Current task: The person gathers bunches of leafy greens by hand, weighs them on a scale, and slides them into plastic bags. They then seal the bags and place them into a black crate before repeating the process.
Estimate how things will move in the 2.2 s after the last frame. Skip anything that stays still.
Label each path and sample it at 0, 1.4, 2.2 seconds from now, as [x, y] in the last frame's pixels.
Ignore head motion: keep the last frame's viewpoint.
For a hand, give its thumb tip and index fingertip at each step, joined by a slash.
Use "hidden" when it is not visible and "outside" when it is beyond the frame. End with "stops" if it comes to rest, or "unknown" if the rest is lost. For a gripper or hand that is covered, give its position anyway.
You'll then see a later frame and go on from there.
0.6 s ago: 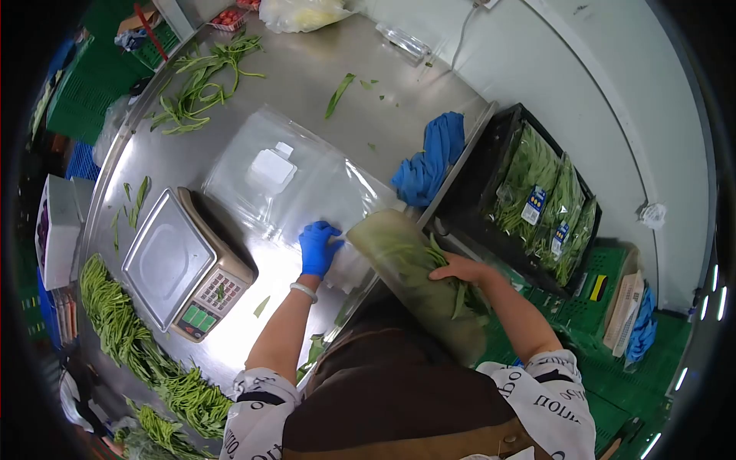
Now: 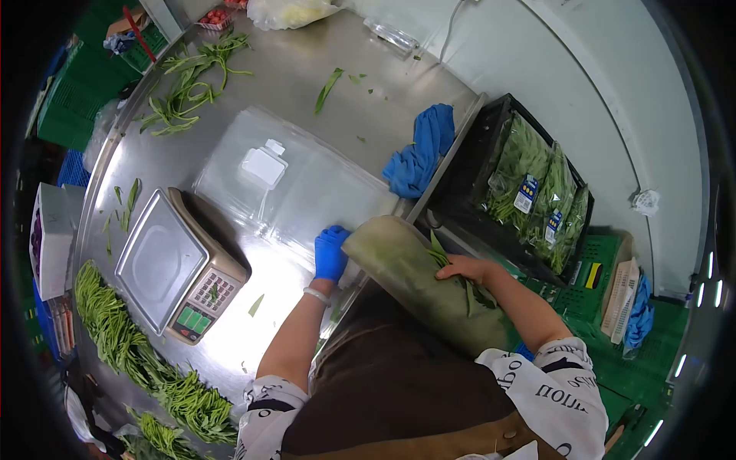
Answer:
leafy greens wrapped in a translucent sheet: [425, 284] [412, 287] [354, 276]
clear plastic bag: [290, 190] [339, 207] [333, 143]
left hand: [347, 241]/[349, 234] [395, 252]/[401, 235] [307, 258]/[337, 248]
right hand: [436, 278]/[424, 268] [407, 237]/[391, 245] [378, 247]/[368, 217]

